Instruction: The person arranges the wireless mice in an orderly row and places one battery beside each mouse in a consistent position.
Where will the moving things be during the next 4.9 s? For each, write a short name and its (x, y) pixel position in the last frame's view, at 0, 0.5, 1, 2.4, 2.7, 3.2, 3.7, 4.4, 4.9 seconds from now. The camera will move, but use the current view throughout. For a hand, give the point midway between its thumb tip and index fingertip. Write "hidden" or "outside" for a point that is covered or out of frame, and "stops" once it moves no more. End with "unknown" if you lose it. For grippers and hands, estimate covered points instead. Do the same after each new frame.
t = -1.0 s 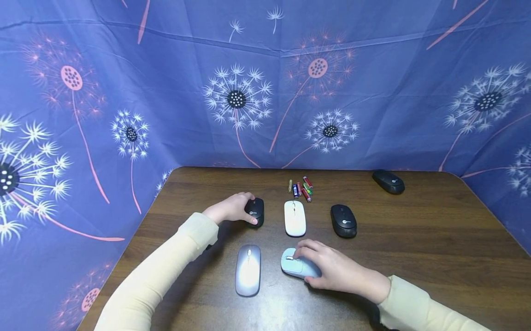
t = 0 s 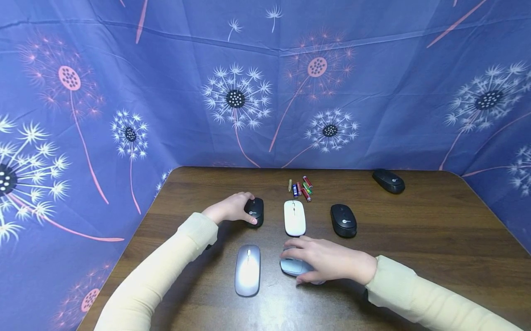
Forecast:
right hand: (294, 272) (293, 272) (293, 273) (293, 261) (293, 262) (292, 261) (291, 260) (299, 283) (299, 288)

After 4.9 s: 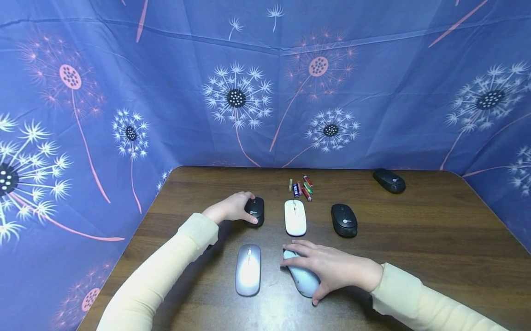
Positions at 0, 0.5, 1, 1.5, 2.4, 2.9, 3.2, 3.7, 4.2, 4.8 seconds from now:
right hand: (300, 287) (299, 288) (296, 288) (294, 281) (289, 279) (289, 279) (289, 279) (290, 276) (295, 265) (310, 246)

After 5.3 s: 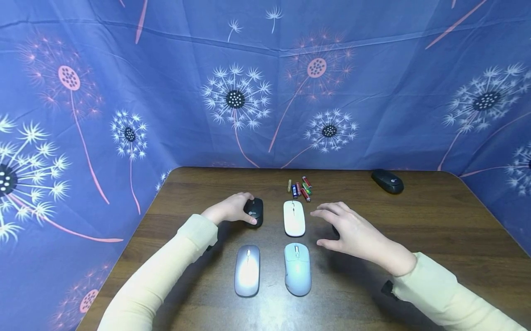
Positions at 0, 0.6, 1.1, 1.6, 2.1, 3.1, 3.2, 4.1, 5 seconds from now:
right hand: (320, 230) (333, 215) (343, 207) (355, 200) (366, 194) (385, 185) (386, 184) (399, 183) (397, 179)

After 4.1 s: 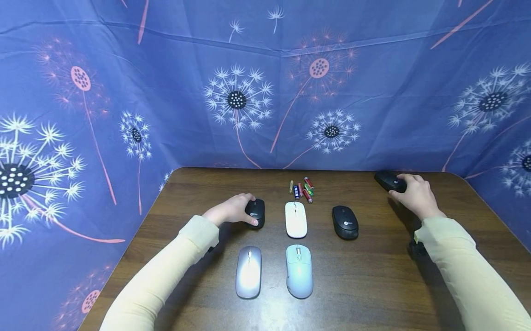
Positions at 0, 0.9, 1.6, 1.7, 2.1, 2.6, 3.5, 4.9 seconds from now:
black wireless mouse: (391, 182) (389, 181) (389, 180) (389, 180) (388, 180) (389, 180) (398, 172) (407, 165)
right hand: (402, 185) (400, 180) (400, 180) (400, 180) (400, 180) (401, 180) (409, 173) (417, 166)

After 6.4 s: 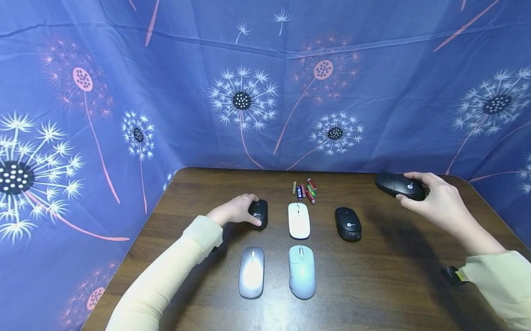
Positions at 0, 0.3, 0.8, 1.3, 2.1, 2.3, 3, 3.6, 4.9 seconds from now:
black wireless mouse: (401, 187) (400, 192) (397, 203) (389, 214) (376, 237) (373, 242) (369, 255) (364, 262) (364, 267)
right hand: (410, 187) (409, 192) (406, 205) (398, 217) (383, 240) (381, 246) (375, 258) (372, 265) (370, 270)

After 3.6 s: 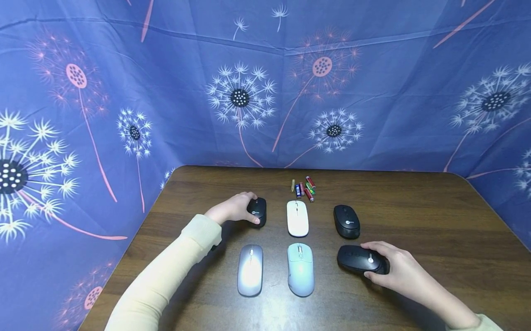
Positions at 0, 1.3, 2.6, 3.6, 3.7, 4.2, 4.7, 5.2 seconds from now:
right hand: (370, 263) (368, 268) (357, 267) (356, 267) (355, 266) (356, 261) (358, 259) (361, 265)

